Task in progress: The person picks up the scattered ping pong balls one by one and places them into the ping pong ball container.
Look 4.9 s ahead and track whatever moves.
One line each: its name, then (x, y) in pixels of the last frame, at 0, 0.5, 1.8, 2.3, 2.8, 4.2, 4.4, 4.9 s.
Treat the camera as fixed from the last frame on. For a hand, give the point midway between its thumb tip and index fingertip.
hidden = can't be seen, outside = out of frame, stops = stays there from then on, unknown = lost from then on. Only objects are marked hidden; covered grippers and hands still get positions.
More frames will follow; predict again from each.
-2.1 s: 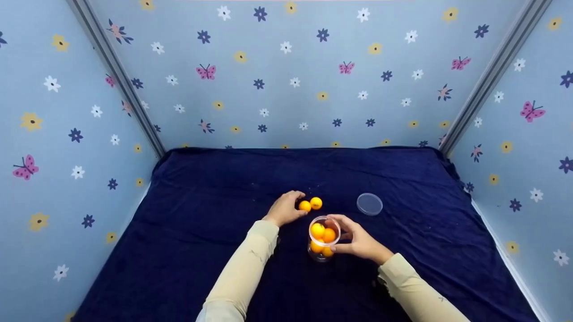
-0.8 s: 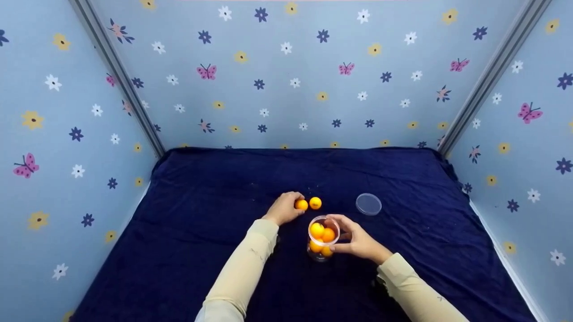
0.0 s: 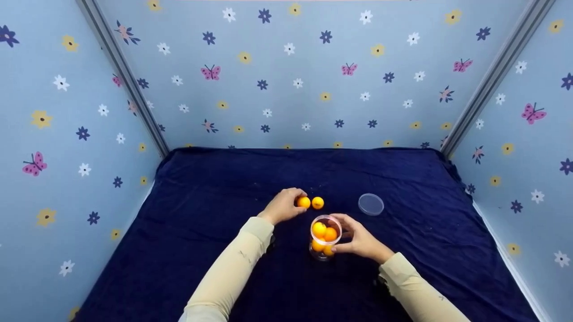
orange ping pong ball: (304, 203) (305, 203) (309, 210) (318, 215) (325, 221) (329, 238) stops
left hand: (301, 199) (301, 199) (305, 207) (313, 212) (320, 218) (322, 219) (321, 214) (319, 208)

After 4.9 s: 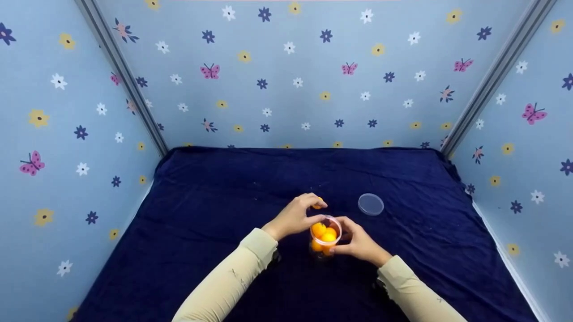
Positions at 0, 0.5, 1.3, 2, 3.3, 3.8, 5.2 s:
left hand: (319, 208) (316, 205) (309, 196) (310, 192) (312, 195) (315, 197) (313, 190)

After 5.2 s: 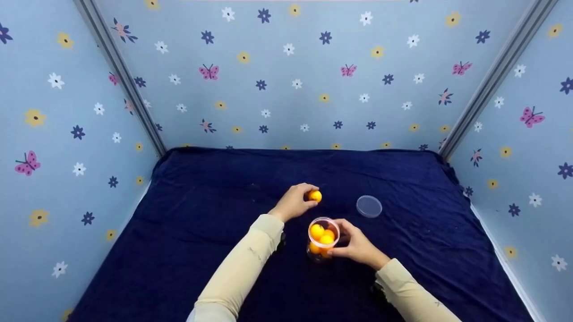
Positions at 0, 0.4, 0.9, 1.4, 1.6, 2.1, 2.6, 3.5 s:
orange ping pong ball: (315, 196) (315, 197) (314, 202) (314, 204) (315, 206) (321, 215) (323, 222) (330, 228)
left hand: (312, 192) (312, 194) (311, 197) (310, 200) (311, 202) (315, 211) (319, 218) (320, 222)

